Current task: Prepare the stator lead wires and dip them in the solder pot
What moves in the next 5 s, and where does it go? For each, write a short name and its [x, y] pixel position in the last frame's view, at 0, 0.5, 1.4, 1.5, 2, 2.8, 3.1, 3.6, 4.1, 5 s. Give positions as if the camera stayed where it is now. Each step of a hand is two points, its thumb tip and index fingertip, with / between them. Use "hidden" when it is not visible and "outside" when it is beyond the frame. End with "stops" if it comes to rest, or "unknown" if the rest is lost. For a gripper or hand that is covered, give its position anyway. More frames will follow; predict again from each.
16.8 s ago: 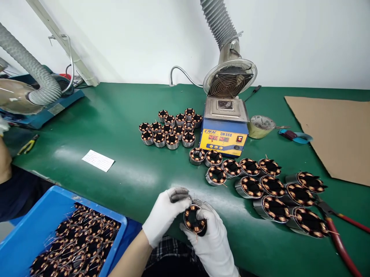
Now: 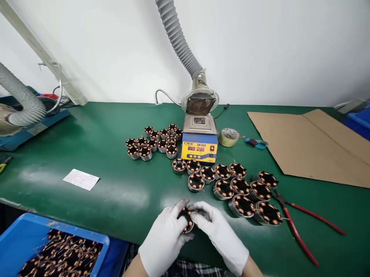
copper-wound stator with steel casing: [184, 220] [199, 263] [197, 221] [197, 219] [201, 220] [193, 227] [190, 223] [187, 220] [186, 222] [184, 222]
left hand: [185, 235]/[189, 225] [195, 269]/[211, 243] [187, 203]/[188, 199] [194, 231]/[194, 199] [190, 218]/[188, 199] [188, 206]/[183, 206] [186, 202]/[186, 197] [185, 204]/[182, 199] [188, 207]/[186, 198] [180, 206]/[179, 201]
right hand: [189, 211]/[187, 207] [235, 220]/[234, 219] [202, 212]/[188, 211] [203, 209]/[190, 209] [208, 207]/[190, 208] [196, 224]/[186, 212] [181, 226]/[188, 211] [178, 222]/[186, 211] [178, 225]/[185, 213] [174, 225]/[181, 207]

